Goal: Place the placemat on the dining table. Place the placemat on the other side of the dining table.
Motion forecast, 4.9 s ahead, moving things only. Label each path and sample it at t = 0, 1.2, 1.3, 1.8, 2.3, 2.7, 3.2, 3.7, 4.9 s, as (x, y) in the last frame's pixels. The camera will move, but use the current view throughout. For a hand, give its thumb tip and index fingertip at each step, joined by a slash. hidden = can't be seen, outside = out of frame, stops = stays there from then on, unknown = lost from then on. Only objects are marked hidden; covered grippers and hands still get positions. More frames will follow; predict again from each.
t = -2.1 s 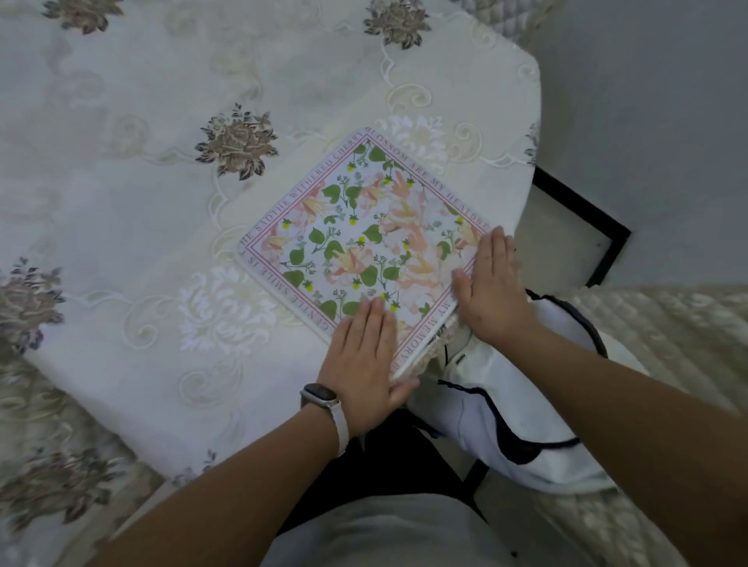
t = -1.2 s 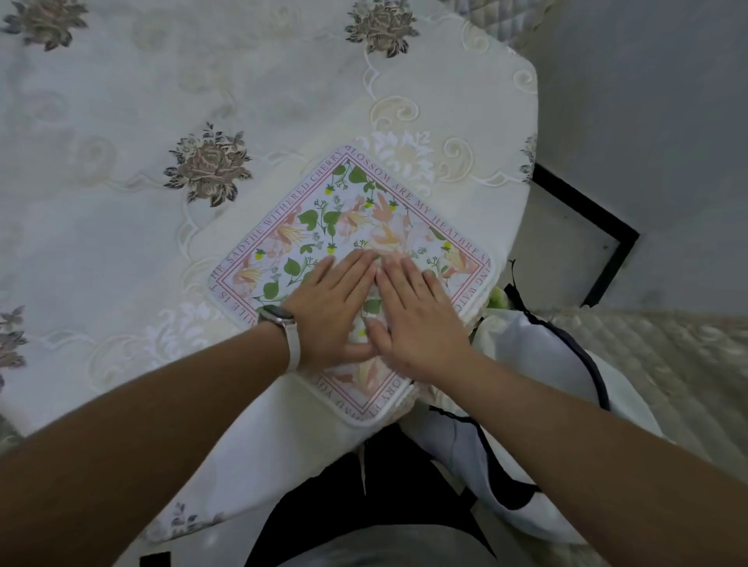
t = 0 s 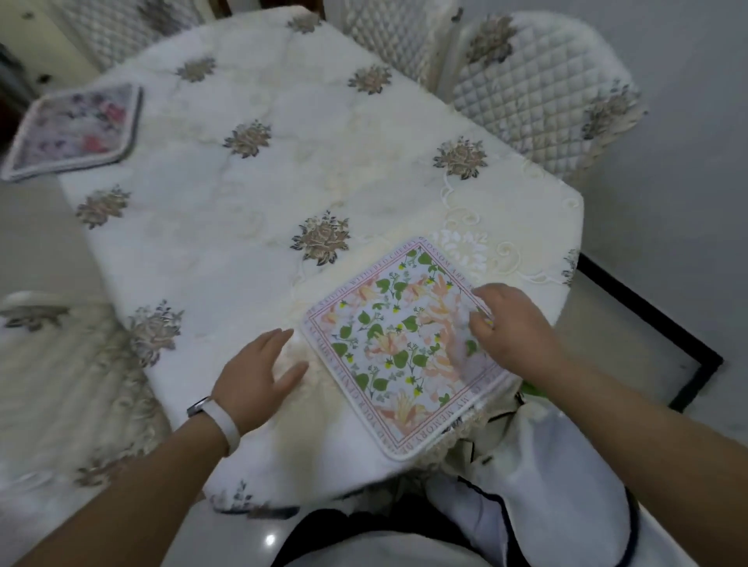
left hand: (304, 363)/(288, 331) outside outside outside outside outside outside outside (25, 71)/(55, 73)
right hand: (474, 312)/(475, 293) outside outside outside outside outside outside outside (24, 128)/(49, 135)

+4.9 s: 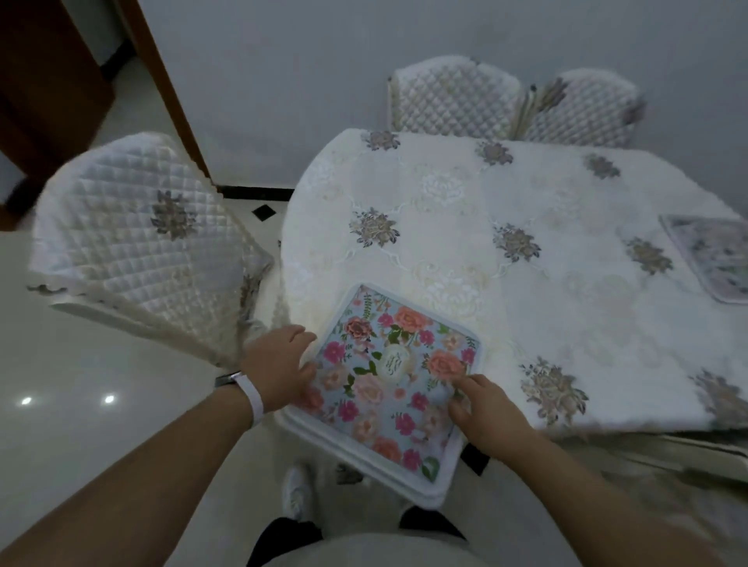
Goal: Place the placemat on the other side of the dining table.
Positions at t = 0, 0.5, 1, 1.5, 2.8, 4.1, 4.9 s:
blue placemat with roses: (386, 382) (385, 379) (390, 384) (427, 403) outside (728, 350) (668, 354)
left hand: (314, 361)/(309, 339) (337, 344)/(332, 341) (341, 348)/(336, 341) (380, 361)/(385, 352) outside (719, 332)/(712, 331) (662, 343)/(653, 339)
right hand: (447, 400)/(448, 387) (454, 425)/(458, 423) (464, 428)/(452, 429) (492, 465)/(488, 456) outside outside outside

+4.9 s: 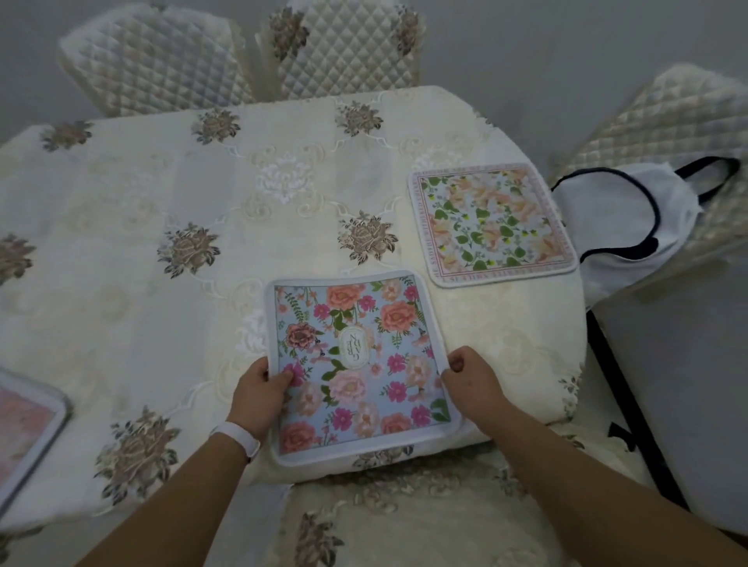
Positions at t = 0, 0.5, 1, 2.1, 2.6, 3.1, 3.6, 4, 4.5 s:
left hand: (290, 368)/(292, 361) (303, 390)/(290, 364) (336, 340)/(334, 310) (315, 319)/(290, 287) (318, 404)/(289, 361) (365, 442)/(350, 375) (351, 439)/(336, 384) (336, 415)/(320, 375) (329, 334)/(313, 303)
right hand: (445, 370)/(448, 367) (414, 378)/(417, 357) (340, 352)/(343, 316) (386, 310)/(406, 278) (399, 397)/(420, 350) (353, 425)/(362, 376) (390, 447)/(395, 381) (394, 403)/(393, 369) (412, 325)/(425, 295)

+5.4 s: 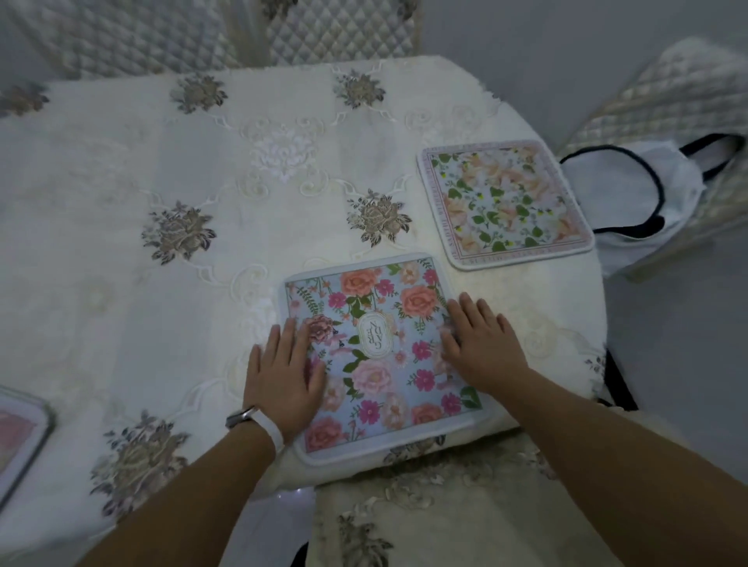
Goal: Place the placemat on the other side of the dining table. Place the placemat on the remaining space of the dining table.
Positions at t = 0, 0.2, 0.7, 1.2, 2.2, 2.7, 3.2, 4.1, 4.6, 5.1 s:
pink floral placemat: (18, 435) (18, 435) (18, 435) (18, 435) (18, 435) (18, 435) (18, 435) (113, 441) (115, 457) (102, 443)
left hand: (321, 361)/(302, 323) (304, 406)/(297, 377) (199, 497)/(198, 458) outside outside outside outside outside outside outside
right hand: (447, 333)/(454, 300) (449, 355)/(455, 338) (341, 450)/(337, 396) outside/(213, 514) outside outside outside outside outside outside

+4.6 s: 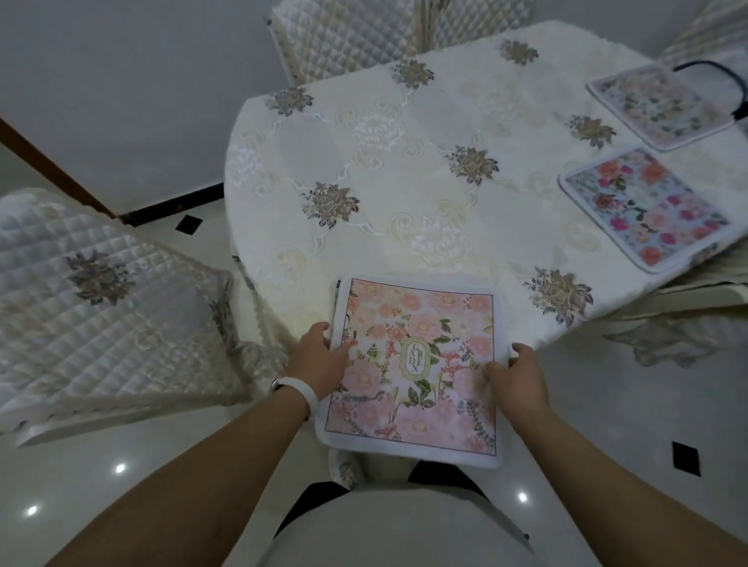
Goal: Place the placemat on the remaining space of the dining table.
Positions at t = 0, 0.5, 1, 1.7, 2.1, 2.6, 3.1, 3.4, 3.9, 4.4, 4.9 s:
pink floral placemat: (414, 368) (402, 365) (303, 391) outside outside outside outside outside outside outside (2, 86)
left hand: (351, 339)/(333, 325) (333, 356)/(330, 346) (218, 450)/(210, 443) outside outside outside outside outside outside outside outside
right hand: (492, 365)/(504, 349) (474, 355)/(478, 342) (364, 339)/(358, 324) (106, 487)/(95, 470) outside outside outside outside outside outside (31, 81)/(41, 73)

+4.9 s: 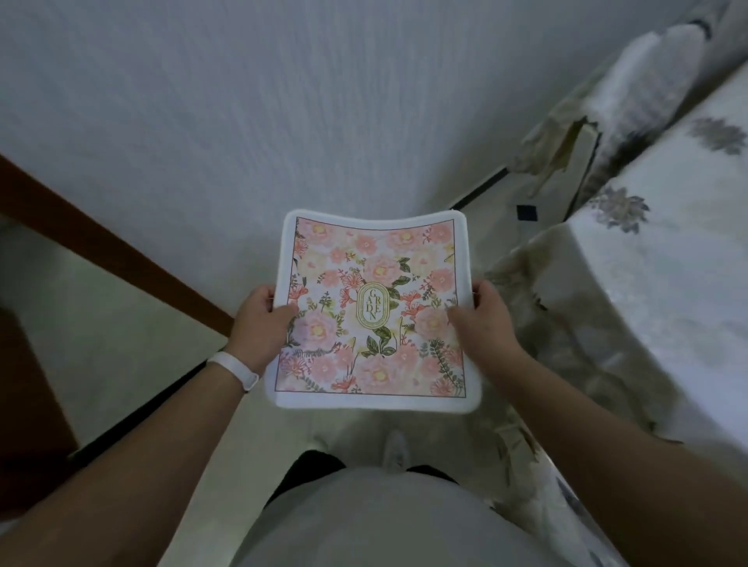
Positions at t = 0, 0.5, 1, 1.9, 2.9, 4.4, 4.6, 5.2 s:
pink floral placemat: (373, 310) (409, 207) (456, 114) (590, 29) outside outside outside outside
left hand: (294, 305)/(294, 298) (349, 188)/(352, 184) (405, 88)/(408, 83) (538, 5)/(541, 3) outside outside outside outside
right hand: (452, 306)/(454, 290) (476, 214)/(484, 204) (519, 136)/(530, 130) (656, 46)/(665, 40) outside outside outside outside

